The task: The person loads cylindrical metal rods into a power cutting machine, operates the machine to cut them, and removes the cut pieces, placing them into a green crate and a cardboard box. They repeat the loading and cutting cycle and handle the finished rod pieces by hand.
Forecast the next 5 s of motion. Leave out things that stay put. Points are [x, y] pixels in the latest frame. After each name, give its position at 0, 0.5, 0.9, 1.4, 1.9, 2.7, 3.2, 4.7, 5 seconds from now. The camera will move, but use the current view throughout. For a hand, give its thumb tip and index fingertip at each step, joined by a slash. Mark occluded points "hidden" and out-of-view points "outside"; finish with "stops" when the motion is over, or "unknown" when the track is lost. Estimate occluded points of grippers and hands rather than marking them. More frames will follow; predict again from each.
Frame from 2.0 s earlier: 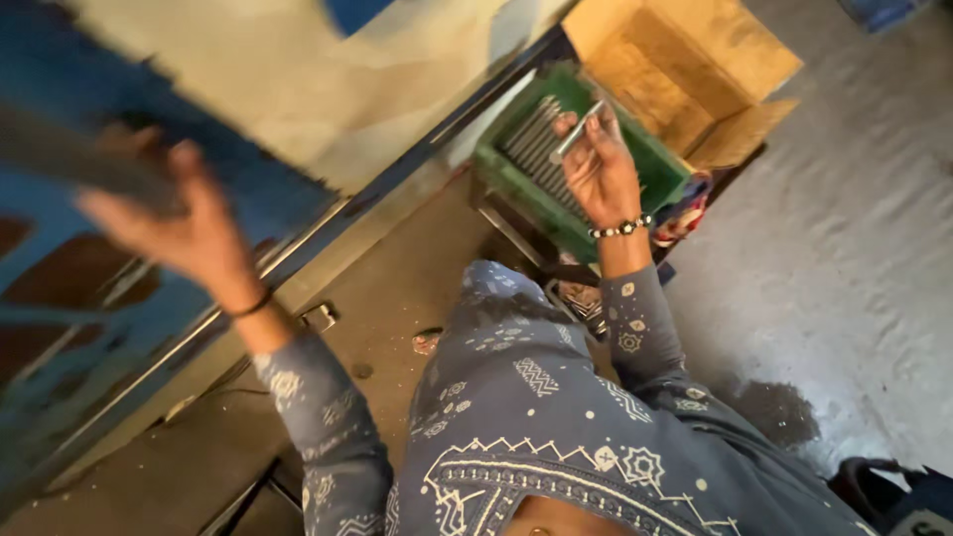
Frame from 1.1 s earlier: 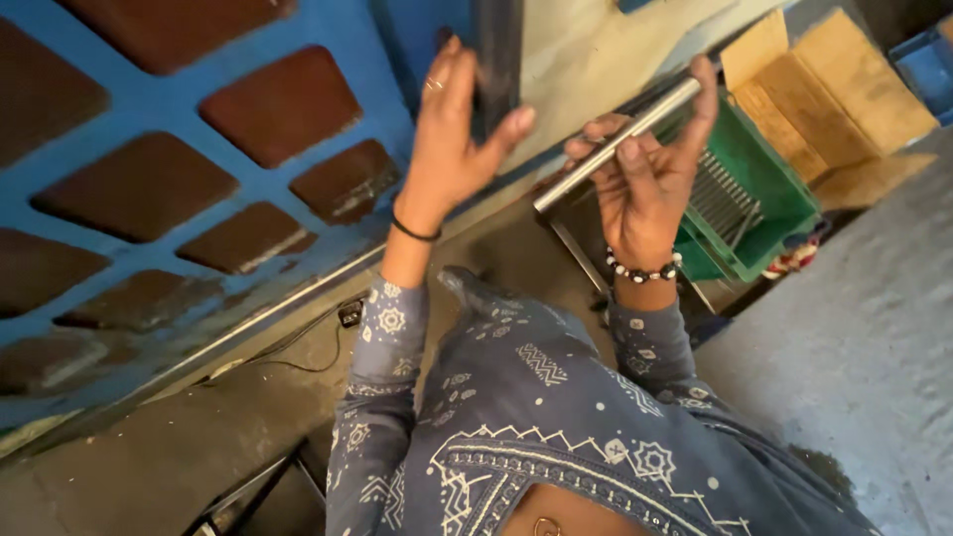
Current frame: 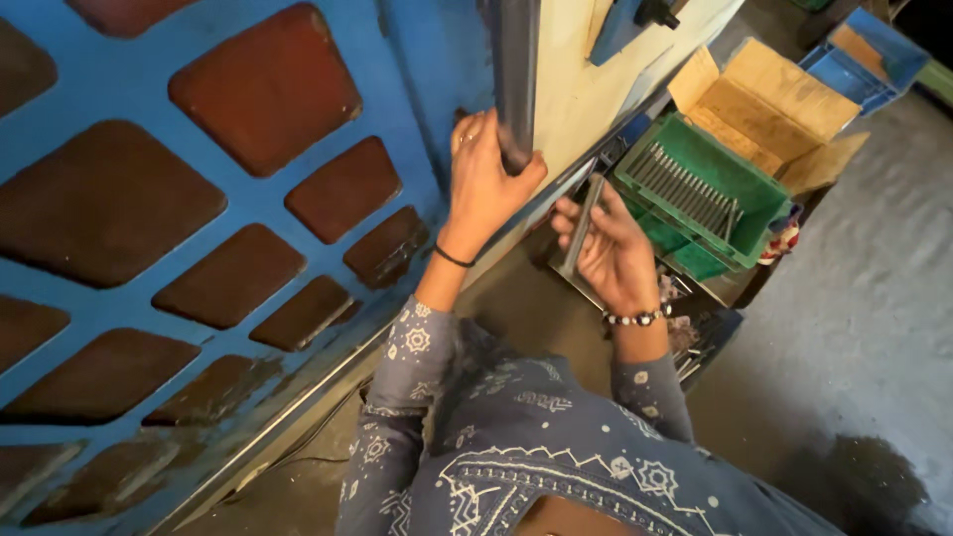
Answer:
blue sliding door with reddish windows: [238, 208] [138, 308] [44, 424] [24, 428] outside [23, 486] [93, 457] [72, 404] [125, 390]
steel rod: [582, 226] [537, 251] [482, 241] [444, 220] [362, 212] hidden hidden hidden hidden
machined steel rod: hidden hidden hidden hidden hidden hidden hidden [411, 219] [607, 119]
left hand: [538, 150]/[501, 105] [416, 270]/[402, 261] [303, 319]/[278, 312] [306, 323]/[265, 351] [277, 344]/[261, 364] [254, 373]/[247, 390] [251, 367]/[243, 385] [190, 383]/[148, 410] unknown
right hand: [599, 208]/[590, 175] [531, 219]/[512, 197] [460, 218]/[451, 231] [424, 215]/[437, 220] [319, 163]/[313, 184] [173, 148]/[137, 177] [150, 180]/[144, 210] [408, 216]/[411, 233] [614, 119]/[595, 124]

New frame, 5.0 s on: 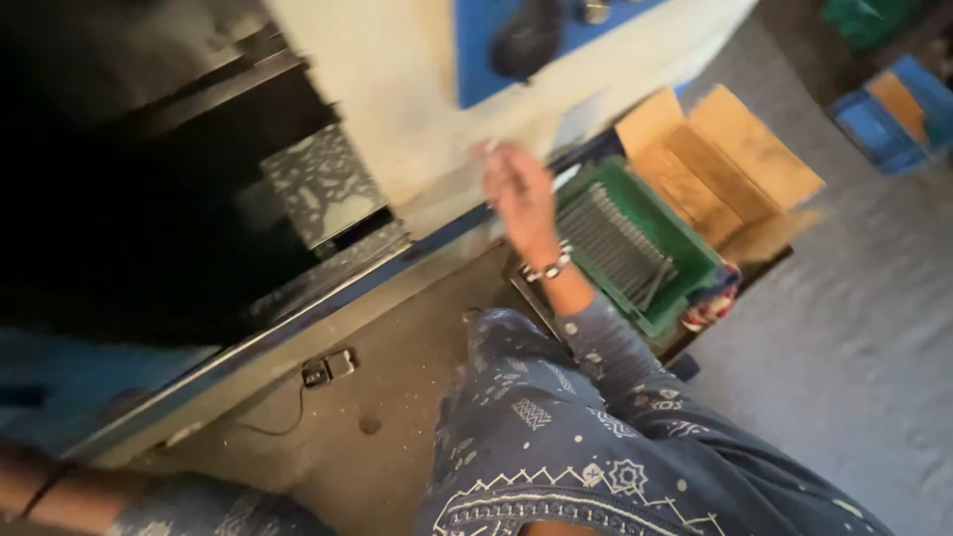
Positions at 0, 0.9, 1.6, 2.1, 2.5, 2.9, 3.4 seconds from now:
blue sliding door with reddish windows: outside [129, 336] [290, 273] [290, 273] [290, 273] hidden hidden
machined steel rod: [493, 155] outside [590, 372] [655, 407] [693, 409] [668, 389] [671, 388]
small metal gauge plate: hidden hidden hidden hidden [623, 355] [632, 385] [656, 387]
right hand: [497, 157]/[482, 158] outside [574, 366]/[583, 370] [652, 403]/[653, 408] [693, 402]/[686, 422] [671, 393]/[666, 385] [672, 393]/[670, 388]

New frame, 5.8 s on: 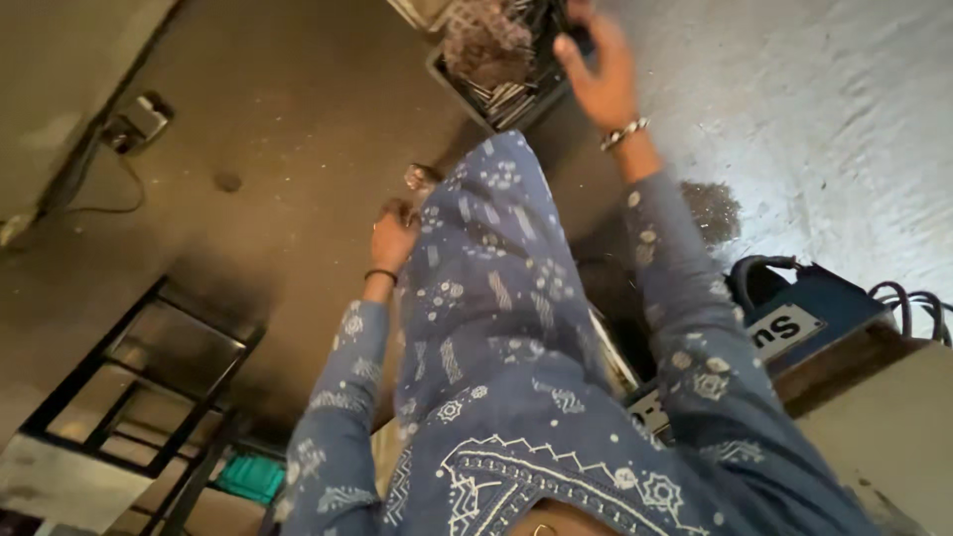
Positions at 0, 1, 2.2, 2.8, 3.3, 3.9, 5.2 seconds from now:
brown patterned rag: [485, 42] [504, 50] [447, 117] [501, 169] [502, 157] [499, 136] outside
bunch of steel rods: hidden hidden hidden [483, 68] [484, 62] [511, 96] outside
left hand: [420, 212]/[411, 200] [488, 66]/[493, 39] [388, 144]/[399, 123] [457, 201]/[475, 203] [464, 181]/[472, 185] [468, 153]/[474, 153] outside
right hand: [559, 38]/[572, 13] [520, 94]/[525, 68] [487, 77]/[489, 63] [466, 105]/[469, 80] [466, 95]/[472, 86] [498, 114]/[497, 113] outside

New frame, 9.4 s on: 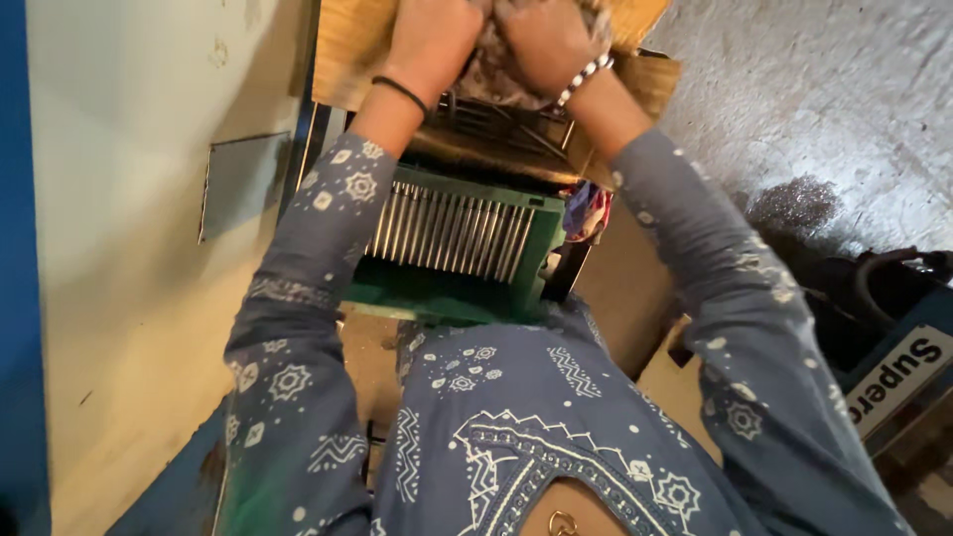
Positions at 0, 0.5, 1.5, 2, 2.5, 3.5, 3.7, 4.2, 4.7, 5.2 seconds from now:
brown patterned rag: [503, 63] [458, 64] [470, 46] hidden hidden hidden hidden hidden hidden hidden

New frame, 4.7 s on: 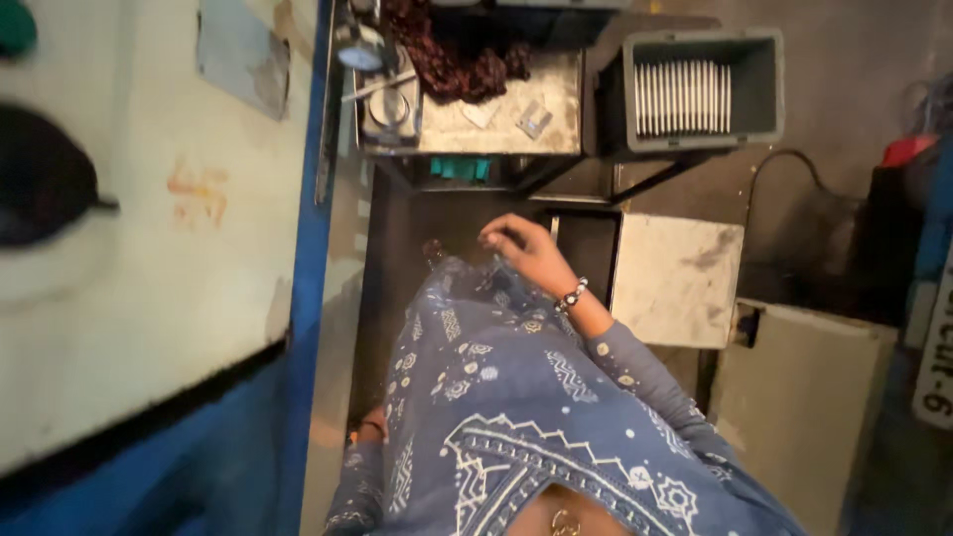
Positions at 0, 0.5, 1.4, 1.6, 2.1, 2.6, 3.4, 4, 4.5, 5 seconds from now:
steel rod: hidden outside outside outside [346, 236] [307, 301] [228, 434] [177, 504] outside [130, 494]
blue sliding door with dark windows: [179, 476] [179, 476] [179, 476] [179, 476] outside outside outside outside outside outside
left hand: [401, 395]/[399, 391] [397, 297]/[396, 293] unknown
right hand: [491, 238]/[488, 236] outside outside outside [325, 272]/[332, 278] [167, 408]/[140, 437] [197, 487]/[179, 500] outside outside [128, 525]/outside

